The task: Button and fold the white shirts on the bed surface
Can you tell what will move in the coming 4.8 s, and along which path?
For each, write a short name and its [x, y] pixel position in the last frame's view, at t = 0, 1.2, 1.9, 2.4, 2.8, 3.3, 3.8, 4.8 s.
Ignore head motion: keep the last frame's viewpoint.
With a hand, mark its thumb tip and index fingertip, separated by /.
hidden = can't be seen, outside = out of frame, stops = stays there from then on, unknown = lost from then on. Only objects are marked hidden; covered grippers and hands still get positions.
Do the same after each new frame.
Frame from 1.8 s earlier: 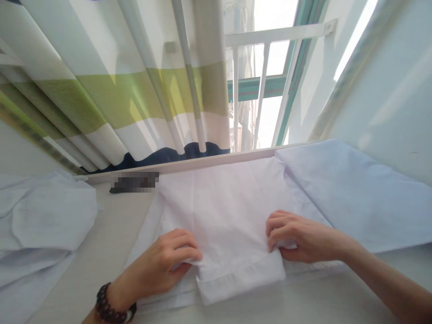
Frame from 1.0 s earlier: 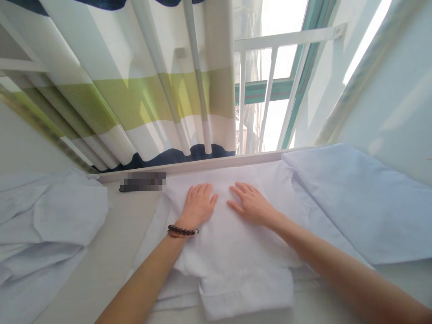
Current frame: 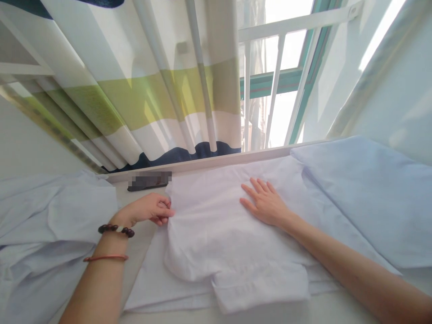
white shirt: [240, 229] [241, 219] [241, 219] [241, 219] [241, 219] [241, 219] [245, 220] [234, 225]
left hand: [178, 213]/[170, 213] [205, 179]/[196, 173] [218, 178]/[214, 171] [201, 179]/[194, 172] [219, 185]/[218, 177] unknown
right hand: [242, 199]/[243, 185] [263, 167]/[269, 160] [254, 167]/[256, 160] [261, 167]/[265, 160] [258, 179]/[262, 169] [264, 181]/[266, 171] [287, 175]/[293, 173] [237, 193]/[234, 191]

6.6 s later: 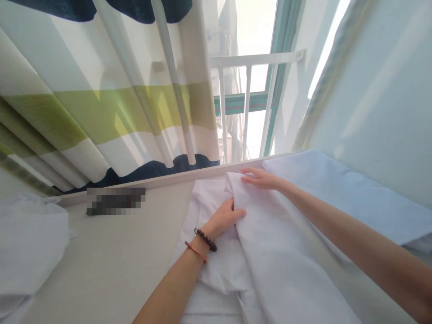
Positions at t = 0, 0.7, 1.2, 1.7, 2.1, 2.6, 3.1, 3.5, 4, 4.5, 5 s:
white shirt: [260, 252] [253, 249] [221, 257] [195, 255] [194, 256] [200, 249] [200, 249] [197, 240] [199, 247] [208, 251] [215, 242]
left hand: [247, 214]/[250, 203] [249, 221]/[244, 209] [225, 248]/[226, 226] [157, 234]/[165, 221] [149, 240]/[154, 225] [186, 248]/[187, 224] [204, 258]/[214, 236] [225, 305]/[241, 270] [243, 312]/[258, 301] outside/[276, 320] [226, 248]/[230, 223]
right hand: [242, 179]/[239, 175] [235, 163]/[239, 167] [228, 179]/[228, 177] [208, 178]/[209, 177] [209, 186]/[211, 177] [213, 198]/[214, 186] [218, 192]/[219, 182] [213, 191]/[213, 180] [210, 190]/[211, 179] [214, 194]/[209, 184] [220, 186]/[221, 181]

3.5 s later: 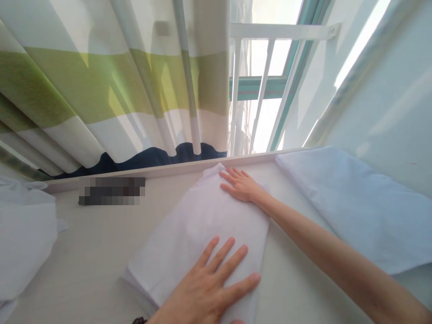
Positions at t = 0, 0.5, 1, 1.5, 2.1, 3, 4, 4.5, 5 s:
white shirt: [206, 241] [209, 249] [219, 253] [224, 244] [240, 239] [242, 242] [246, 245] [234, 227] [236, 227]
left hand: [242, 320]/[260, 280] outside/[279, 315] outside [238, 250]/[243, 222] [242, 272]/[244, 236] [216, 184]/[207, 174] outside/[237, 280] [195, 267]/[211, 251] [198, 255]/[203, 244]
right hand: [221, 184]/[220, 172] [217, 183]/[218, 171] [222, 188]/[216, 177] [229, 180]/[229, 173] [221, 182]/[220, 174] [236, 179]/[235, 170] [266, 255]/[249, 227] [272, 265]/[252, 232] [291, 261]/[291, 261]

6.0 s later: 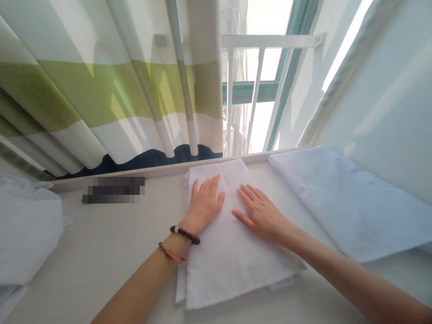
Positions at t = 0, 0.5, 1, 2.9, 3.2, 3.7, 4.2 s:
white shirt: [233, 234] [233, 234] [228, 242] [340, 188] [342, 184] [348, 189] [348, 189]
left hand: [220, 195]/[220, 183] [201, 187]/[188, 178] [206, 196]/[202, 191] [299, 163]/[274, 147] [294, 168]/[285, 150] [309, 164]/[305, 154] [328, 192]/[331, 177]
right hand: [235, 213]/[237, 193] [244, 203]/[250, 187] [248, 194]/[243, 197] [352, 160]/[350, 160] [364, 156]/[362, 153] [317, 152]/[311, 146] [331, 165]/[328, 155]

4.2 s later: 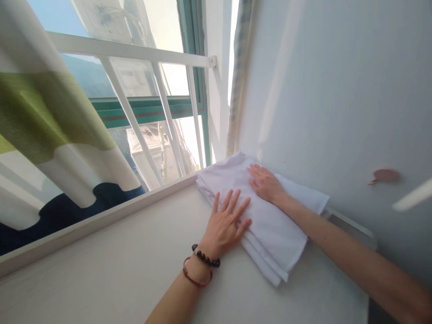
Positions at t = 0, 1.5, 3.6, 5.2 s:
left hand: [249, 218]/[250, 198] outside unknown
right hand: [251, 179]/[248, 169] [111, 294]/[122, 265] [105, 299]/[122, 274] outside

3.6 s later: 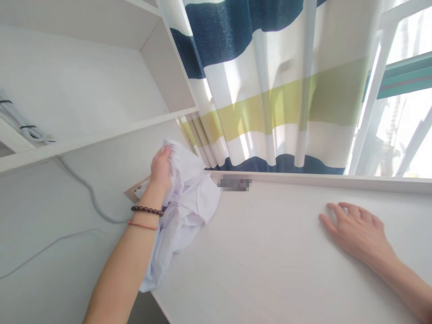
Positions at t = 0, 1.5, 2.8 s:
crumpled white shirt: hidden [232, 219] [323, 251]
right hand: [326, 214]/[329, 209] [302, 225]/[298, 209] [346, 190]/[348, 178]

